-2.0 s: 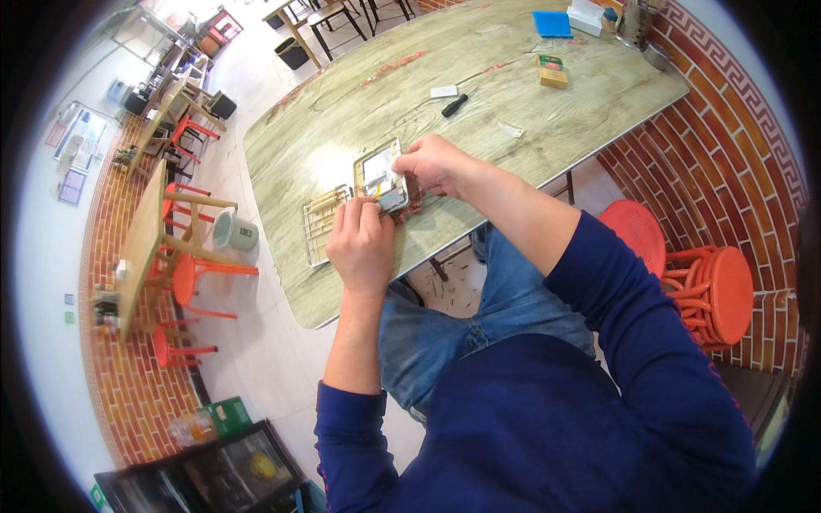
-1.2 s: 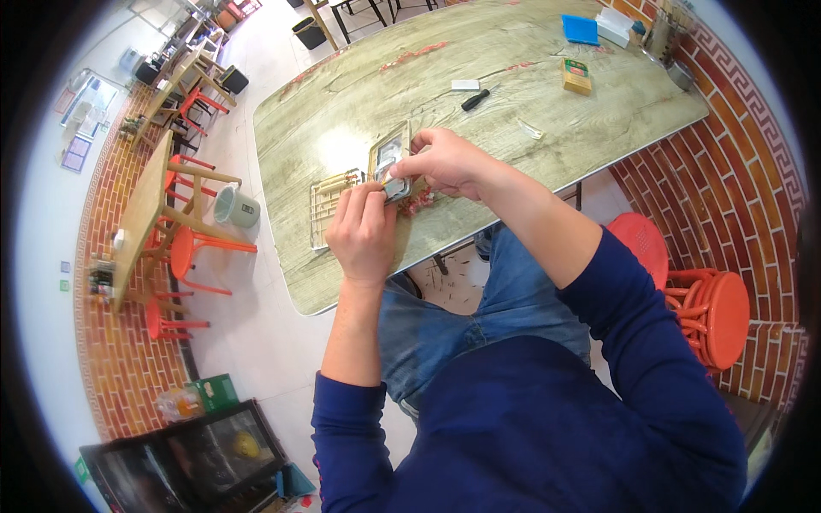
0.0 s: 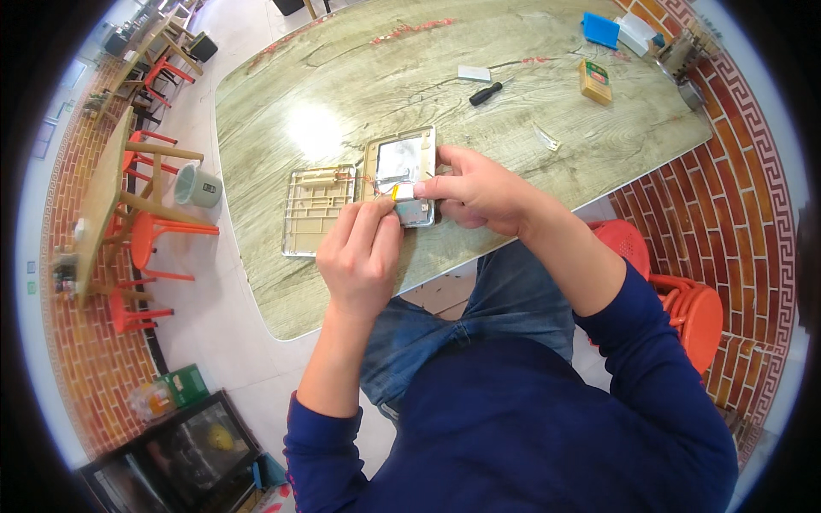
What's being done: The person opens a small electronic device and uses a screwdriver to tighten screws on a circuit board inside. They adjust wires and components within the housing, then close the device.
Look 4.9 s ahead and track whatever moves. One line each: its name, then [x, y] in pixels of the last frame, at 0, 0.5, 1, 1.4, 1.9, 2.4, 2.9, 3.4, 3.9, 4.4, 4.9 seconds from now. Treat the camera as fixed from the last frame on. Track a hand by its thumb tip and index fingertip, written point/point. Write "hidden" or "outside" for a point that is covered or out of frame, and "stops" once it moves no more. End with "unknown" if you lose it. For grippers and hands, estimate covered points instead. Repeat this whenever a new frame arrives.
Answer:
silver and beige device housing with battery: [400, 172] [402, 181] [401, 188] stops
narrow green circuit board: [410, 213] [412, 225] [416, 228] [420, 228] [420, 228] [420, 226] [420, 227] [408, 228] stops
thin black precision screwdriver: hidden [441, 192] [450, 199] [457, 205] [466, 212] [465, 209] [465, 210] [467, 208] [471, 207] stops
left hand: [390, 224]/[389, 224] [394, 235]/[392, 222] [398, 244]/[395, 227] [400, 246]/[397, 227] [399, 241]/[398, 228] [401, 241]/[399, 227] [408, 248]/[403, 224] [382, 249]/[368, 231] stops
right hand: [411, 189]/[409, 174] [415, 211]/[409, 171] [428, 214]/[419, 192] [430, 213]/[416, 191] [429, 222]/[415, 191] [427, 219]/[418, 196] [428, 221]/[415, 185] [433, 217]/[423, 193] [436, 220]/[425, 187] stops

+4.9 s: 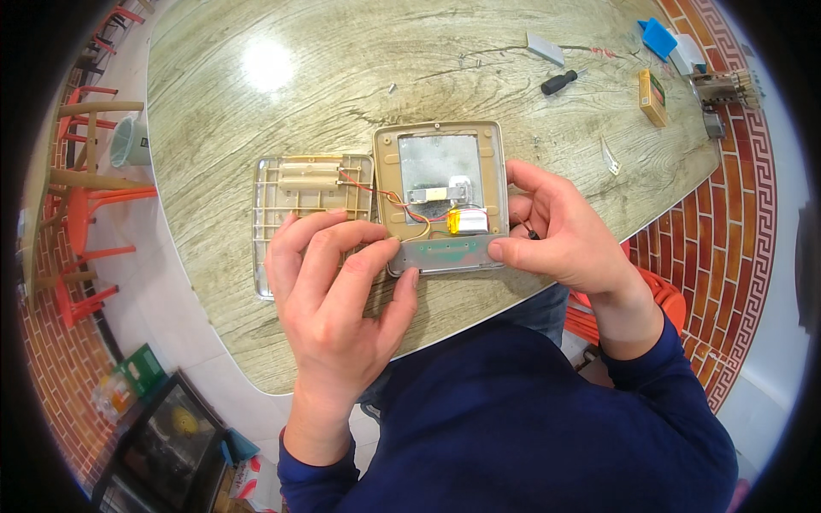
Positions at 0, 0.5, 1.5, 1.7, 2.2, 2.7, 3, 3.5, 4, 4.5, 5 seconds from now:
silver and beige device housing with battery: [440, 198] [440, 198] [439, 197] [439, 196] [441, 195] [439, 198] [442, 222] [443, 226] [455, 244] [437, 242] [413, 217]
ribbed beige back cover: [308, 205] [308, 205] [308, 205] [308, 205] [308, 205] [308, 205] [320, 265] [328, 253] [330, 244] [330, 244] [322, 247]
narrow green circuit board: [444, 253] [446, 254] [444, 254] [443, 251] [444, 249] [445, 257] [457, 281] [459, 289] [460, 307] [453, 306] [428, 286]
thin black precision screwdriver: [531, 233] [530, 235] [525, 233] [525, 233] [525, 233] [525, 233] [536, 255] [537, 265] [535, 274] [533, 273] [527, 264]
left hand: [400, 272]/[389, 250] [400, 273]/[391, 255] [400, 273]/[388, 254] [406, 272]/[393, 256] [406, 271]/[387, 256] [466, 347]/[443, 283] [426, 279]/[419, 236] [434, 289]/[412, 246] [445, 312]/[414, 262] [436, 315]/[397, 260] [409, 280]/[382, 237]
right hand: [487, 248]/[460, 183] [486, 251]/[461, 184] [478, 245]/[461, 182] [480, 245]/[461, 185] [475, 247]/[464, 176] [479, 248]/[461, 188] [488, 275]/[463, 204] [487, 289]/[461, 216] [489, 304]/[473, 238] [475, 320]/[457, 224] [487, 266]/[469, 243]

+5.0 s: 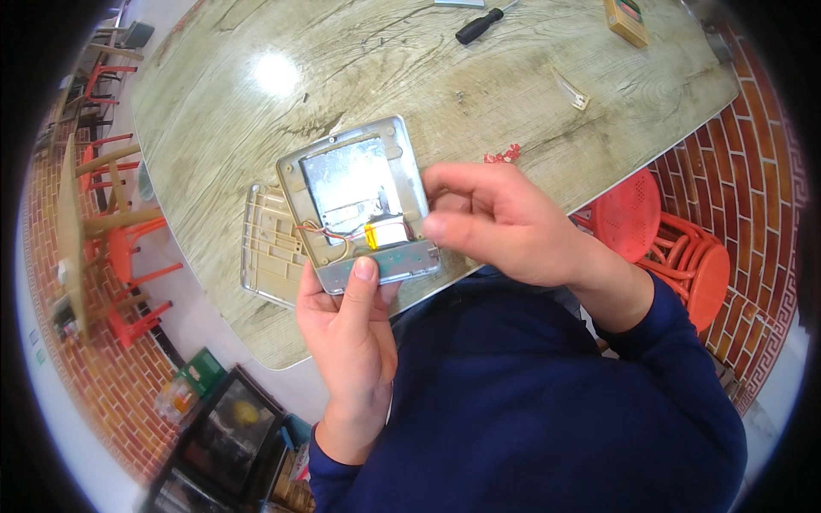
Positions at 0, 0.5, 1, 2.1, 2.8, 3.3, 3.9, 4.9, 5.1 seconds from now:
silver and beige device housing with battery: [358, 203] [355, 201] [345, 201] [340, 200] [332, 205] [232, 291] [224, 305] [343, 226] [359, 225]
ribbed beige back cover: [273, 246] [274, 256] [271, 250] [263, 263] [263, 259] [269, 245] [257, 258] [266, 274] [272, 269]
narrow green circuit board: [384, 264] [387, 249] [368, 246] [376, 239] [362, 252] hidden hidden [368, 283] [388, 272]
thin black precision screwdriver: [460, 232] [460, 225] [517, 126] [515, 73] stops
left hand: [357, 261]/[337, 226] [365, 244]/[339, 213] [346, 248]/[332, 216] [357, 236]/[329, 212] [337, 256]/[326, 223] [266, 307]/[275, 285] [245, 329]/[260, 283] [342, 286]/[335, 247] [366, 270]/[349, 236]
right hand: [418, 240]/[409, 218] [405, 246]/[399, 210] [482, 130]/[487, 123] [407, 240]/[414, 246] [415, 253]/[409, 248] [439, 292]/[417, 268] [443, 297]/[419, 274] [437, 259]/[414, 238] [418, 219]/[405, 219]

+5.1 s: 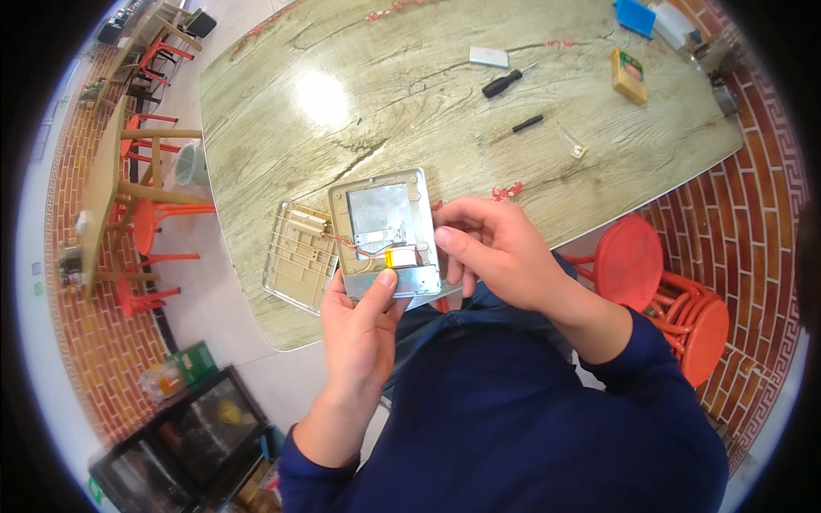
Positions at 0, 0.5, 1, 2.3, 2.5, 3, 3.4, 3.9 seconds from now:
silver and beige device housing with battery: [384, 233] [397, 236] [393, 227] [397, 201] stops
ribbed beige back cover: [301, 256] [300, 261] [297, 259] [303, 232] stops
narrow green circuit board: [400, 281] [413, 274] [411, 260] [413, 233] [408, 243] [424, 252] [423, 255] [417, 254]
left hand: [383, 272]/[372, 243] [400, 265]/[386, 236] [399, 252]/[387, 230] [379, 261]/[352, 275] [342, 276]/[313, 226] [392, 275]/[379, 256] [388, 276]/[377, 262] [383, 272]/[378, 260]
right hand: [433, 232]/[422, 234] [422, 199]/[416, 202] [421, 190]/[416, 181] [425, 157]/[422, 134] [438, 245]/[434, 229] [447, 257]/[432, 241] [450, 257]/[435, 240] [443, 253]/[444, 241]

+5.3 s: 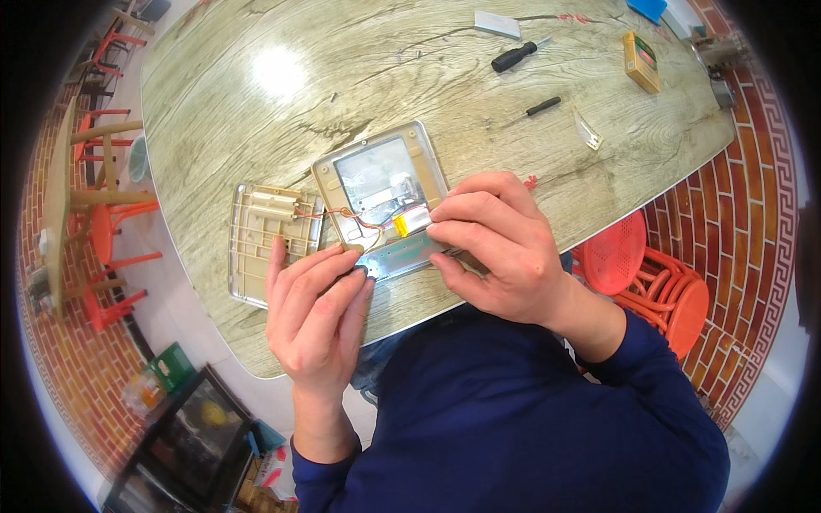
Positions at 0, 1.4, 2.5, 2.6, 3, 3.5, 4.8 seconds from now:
narrow green circuit board: [398, 254] [376, 183] [390, 201] [389, 207] [396, 222] [401, 231] [409, 240]
left hand: [366, 282]/[359, 274] [367, 224]/[348, 209] [369, 231]/[363, 227] [371, 233]/[364, 229] [383, 257]/[368, 241] [378, 257]/[365, 245] [387, 270]/[376, 256]
right hand: [438, 254]/[435, 230] [429, 190]/[418, 177] [436, 214]/[424, 205] [437, 219]/[427, 210] [440, 242]/[439, 233] [445, 235]/[437, 218] [450, 241]/[445, 232]

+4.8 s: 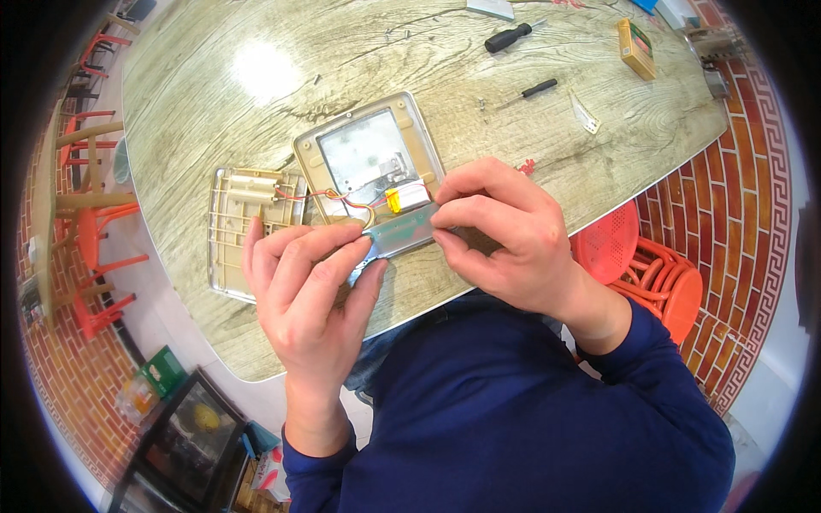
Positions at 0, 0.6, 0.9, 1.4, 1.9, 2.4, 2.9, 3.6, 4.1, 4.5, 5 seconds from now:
narrow green circuit board: [399, 231] [395, 231] [394, 231] [400, 225] [396, 227] [402, 225] [403, 220] [399, 217] [394, 211] [393, 209] [400, 212]
left hand: [376, 262]/[365, 247] [375, 261]/[360, 249] [376, 261]/[361, 245] [374, 256]/[368, 243] [372, 255]/[367, 247] [387, 261]/[386, 244] [378, 248]/[380, 234] [379, 244]/[379, 227] [460, 294]/[398, 220] [420, 285]/[400, 217] [426, 279]/[404, 218]
right hand: [443, 230]/[438, 219] [438, 233]/[428, 221] [437, 237]/[423, 221] [432, 229]/[436, 204] [431, 238]/[430, 221] [436, 235]/[423, 218] [440, 220]/[426, 192] [434, 219]/[422, 189] [439, 218]/[432, 189] [504, 120]/[501, 113] [478, 147]/[480, 139]

